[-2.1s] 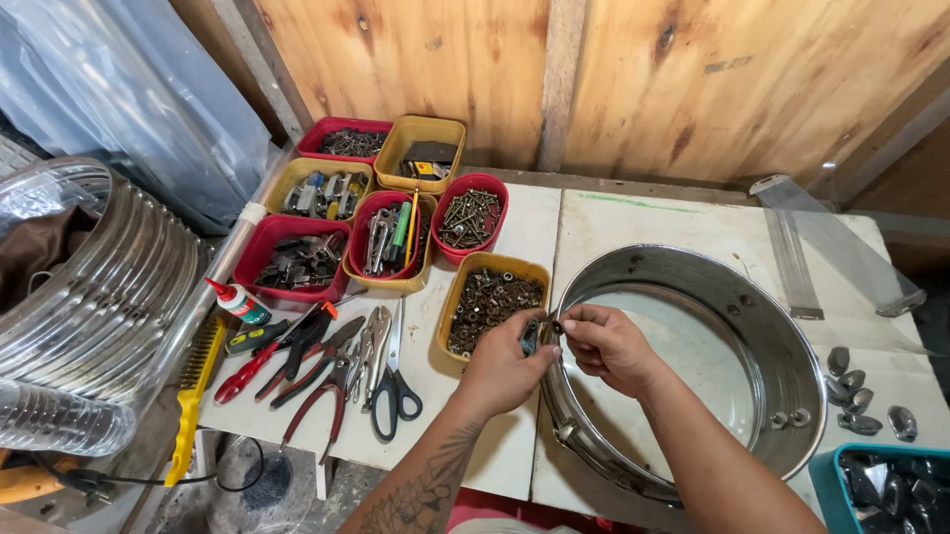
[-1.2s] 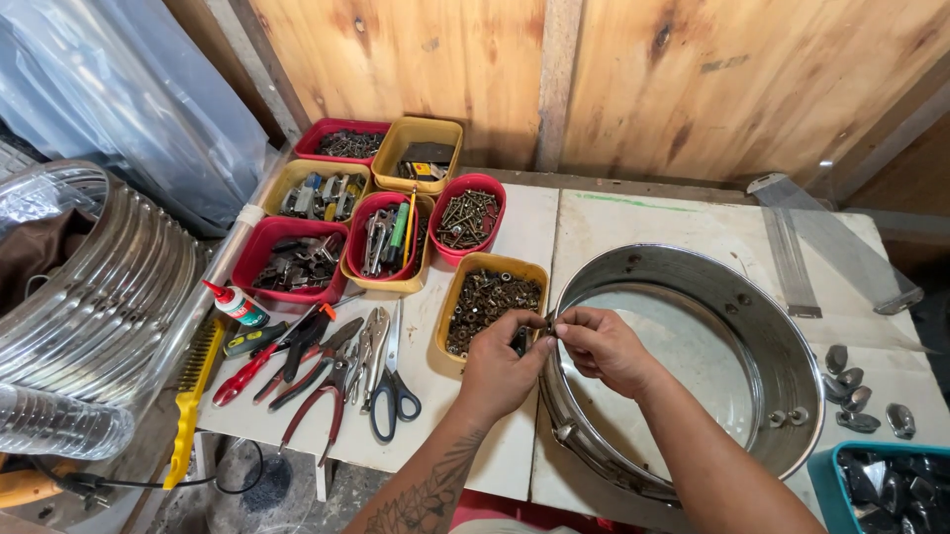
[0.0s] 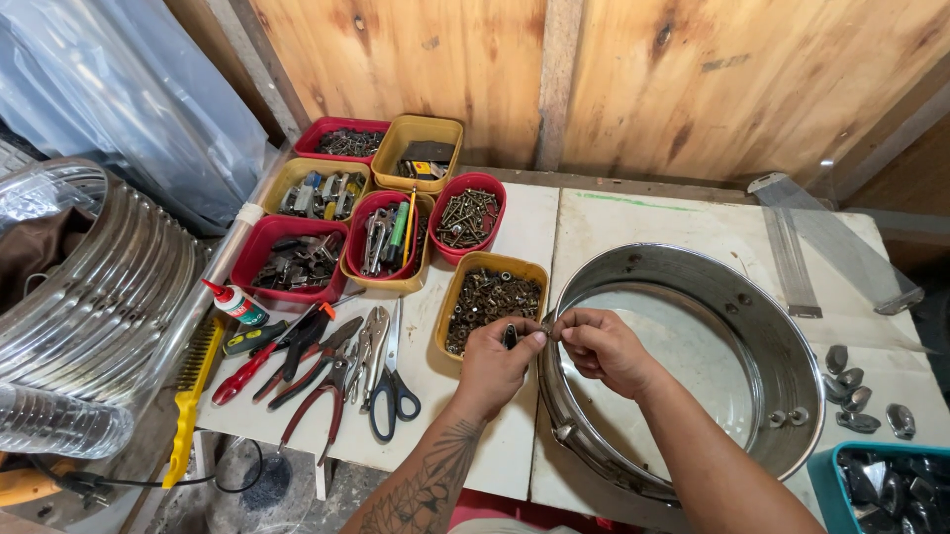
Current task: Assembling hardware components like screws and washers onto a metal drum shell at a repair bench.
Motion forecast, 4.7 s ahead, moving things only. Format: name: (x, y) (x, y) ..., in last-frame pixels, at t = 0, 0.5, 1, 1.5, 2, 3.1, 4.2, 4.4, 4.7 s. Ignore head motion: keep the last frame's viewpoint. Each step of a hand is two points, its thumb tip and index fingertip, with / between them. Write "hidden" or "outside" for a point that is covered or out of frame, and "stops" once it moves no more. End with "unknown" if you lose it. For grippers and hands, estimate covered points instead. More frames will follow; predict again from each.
chrome drum lug: (511, 337) (513, 341) (528, 354) (528, 355) (464, 278) hidden hidden hidden hidden
left hand: (543, 330)/(541, 326) (545, 339)/(543, 329) (552, 343)/(551, 333) (554, 343)/(552, 332) (492, 283)/(488, 282) (480, 194)/(485, 195) (484, 207)/(487, 200) (487, 202)/(485, 206) (491, 199)/(493, 199)
right hand: (566, 336)/(556, 336) (565, 335)/(555, 336) (564, 335)/(555, 334) (561, 337)/(555, 338) (553, 348)/(551, 340) (519, 359)/(524, 345) stops

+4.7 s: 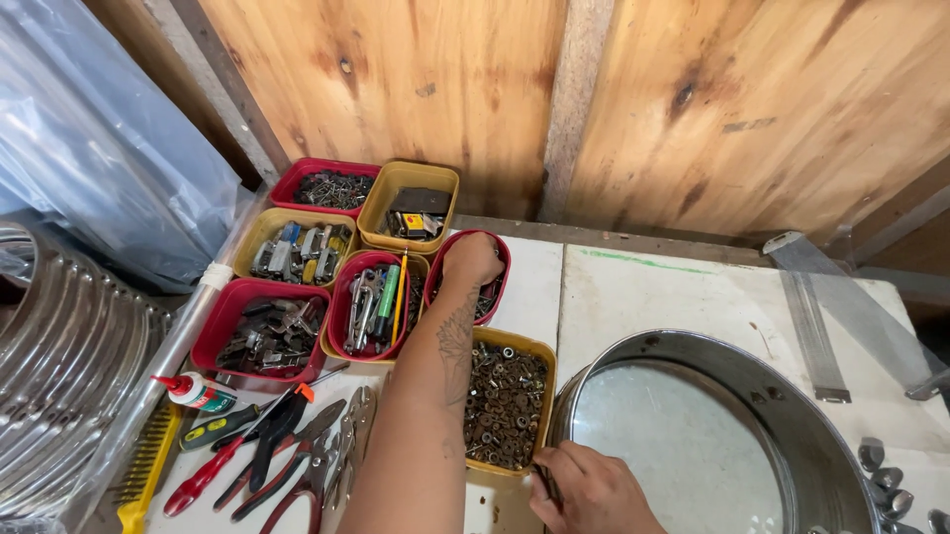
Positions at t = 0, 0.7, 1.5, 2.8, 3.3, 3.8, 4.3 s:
chrome drum lug: hidden (464, 316) (605, 472) (627, 450) (627, 454) stops
small silver screw: hidden (492, 326) (633, 466) (664, 450) stops
left hand: (491, 266)/(493, 264) (494, 334)/(491, 321) (627, 481)/(636, 466) (658, 459)/(649, 428) (662, 464)/(653, 432) (663, 466)/(650, 434) (671, 476)/(653, 438)
right hand: (532, 478)/(535, 457) (531, 463)/(535, 435) (638, 473)/(636, 463) (674, 456)/(674, 444) stops

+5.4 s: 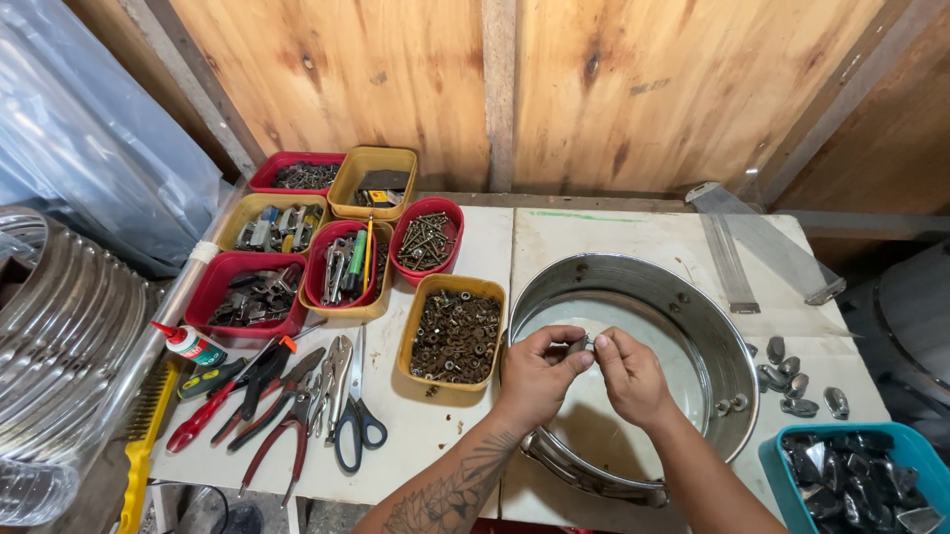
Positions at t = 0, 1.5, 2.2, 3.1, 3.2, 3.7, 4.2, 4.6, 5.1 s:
chrome drum lug: (560, 352) (560, 356) (558, 353) (554, 352) (556, 351) (564, 346) (523, 326) hidden hidden
left hand: (590, 356)/(579, 334) (594, 359)/(587, 333) (584, 348)/(580, 338) (571, 356)/(576, 333) (572, 355)/(576, 333) (572, 360)/(571, 333) (534, 324)/(534, 303) (434, 234)/(434, 232) (438, 243)/(443, 233)
right hand: (604, 335)/(595, 362) (608, 333)/(603, 375) (600, 339)/(591, 351) (587, 346)/(590, 334) (587, 346)/(593, 335) (602, 337)/(600, 327) (603, 345)/(604, 333) (591, 349)/(593, 337) (595, 354)/(597, 341)

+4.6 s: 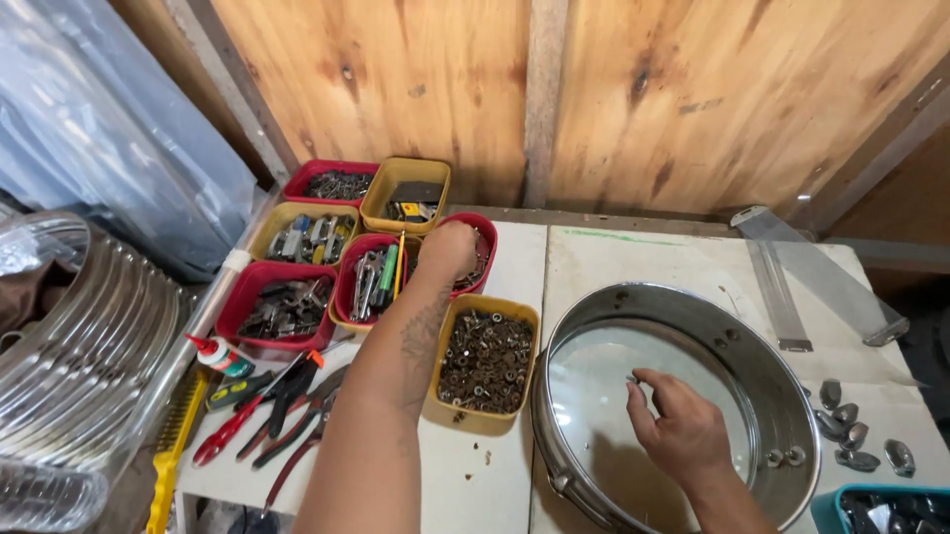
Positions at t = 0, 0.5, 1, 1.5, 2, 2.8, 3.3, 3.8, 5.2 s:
small silver screw: hidden hidden hidden (488, 254) hidden hidden hidden hidden (606, 321)
left hand: (468, 256)/(468, 253) (471, 263)/(475, 252) (468, 263)/(468, 260) (478, 256)/(483, 253) (483, 293)/(499, 279) (528, 304)/(521, 298) (532, 301)/(524, 293) (522, 294)/(527, 287) (604, 319)/(598, 300)
right hand: (633, 390)/(636, 376) (637, 394)/(640, 380) (637, 393)/(641, 378) (639, 391)/(641, 377) (636, 393)/(640, 377) (647, 386)/(653, 369) (644, 389)/(647, 372) (639, 390)/(644, 371) (679, 383)/(679, 390)

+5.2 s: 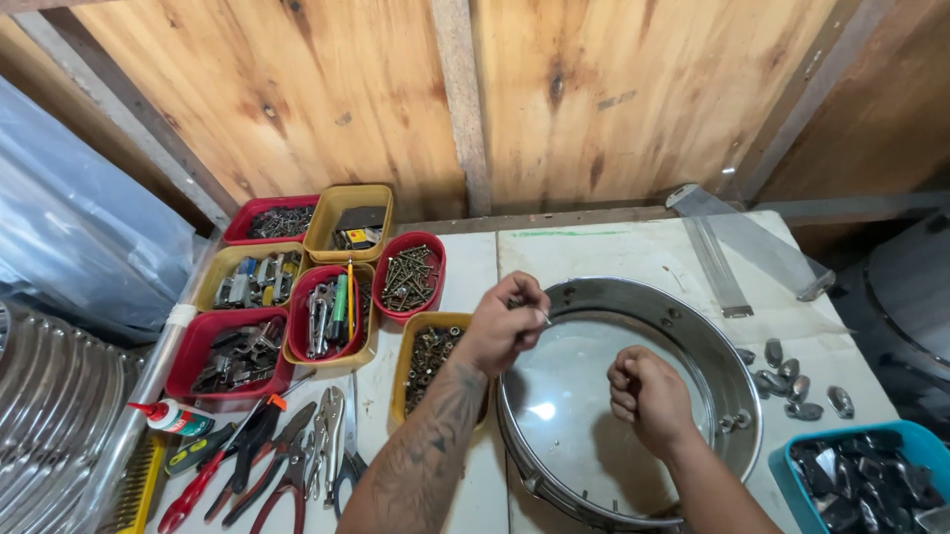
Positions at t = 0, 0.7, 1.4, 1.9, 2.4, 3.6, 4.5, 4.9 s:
chrome drum lug: (517, 304) (557, 362) (572, 365) (574, 369) (573, 371) (555, 371) hidden hidden
small silver screw: (545, 320) (585, 364) (594, 366) (592, 368) (591, 367) (584, 372) hidden hidden
left hand: (542, 318)/(534, 301) (580, 363)/(577, 353) (585, 382)/(585, 342) (583, 383)/(587, 346) (585, 386)/(589, 346) (583, 369)/(578, 371) (544, 329)/(547, 313) (627, 423)/(617, 409)
right hand: (626, 366)/(626, 374) (591, 373)/(590, 364) (596, 372)/(595, 364) (593, 370)/(594, 362) (595, 370)/(593, 362) (588, 378)/(588, 369) (667, 330)/(606, 345) (658, 334)/(597, 347)

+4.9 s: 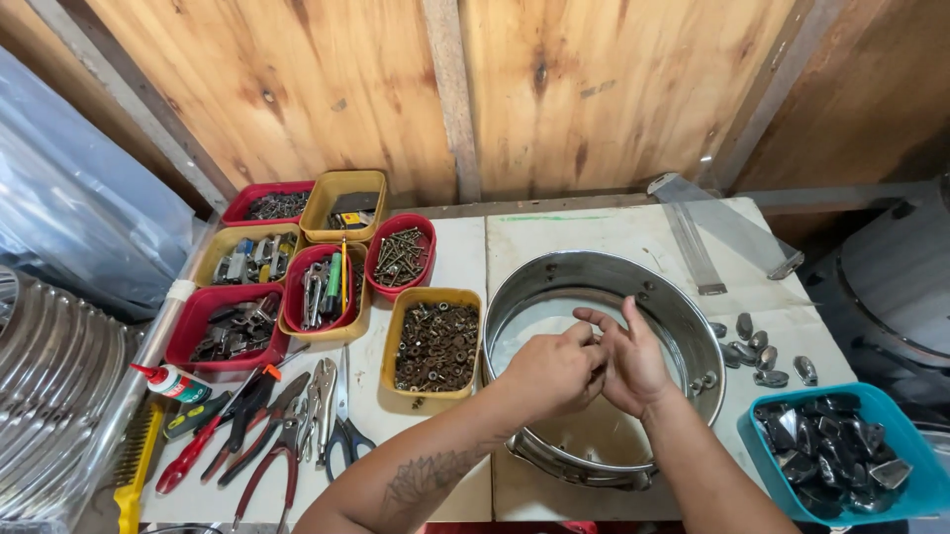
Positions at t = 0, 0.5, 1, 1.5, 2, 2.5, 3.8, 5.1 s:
left hand: (600, 377)/(593, 366) (591, 366)/(581, 369) (588, 373)/(583, 371) (576, 340)/(565, 346) (574, 345)/(576, 330) (562, 330)/(566, 307) stops
right hand: (631, 298)/(577, 314) (614, 301)/(573, 317) (590, 312)/(555, 335) (591, 329)/(590, 341) (588, 334)/(588, 342) (590, 329)/(590, 322) (594, 326)/(587, 327) (581, 334)/(585, 324)

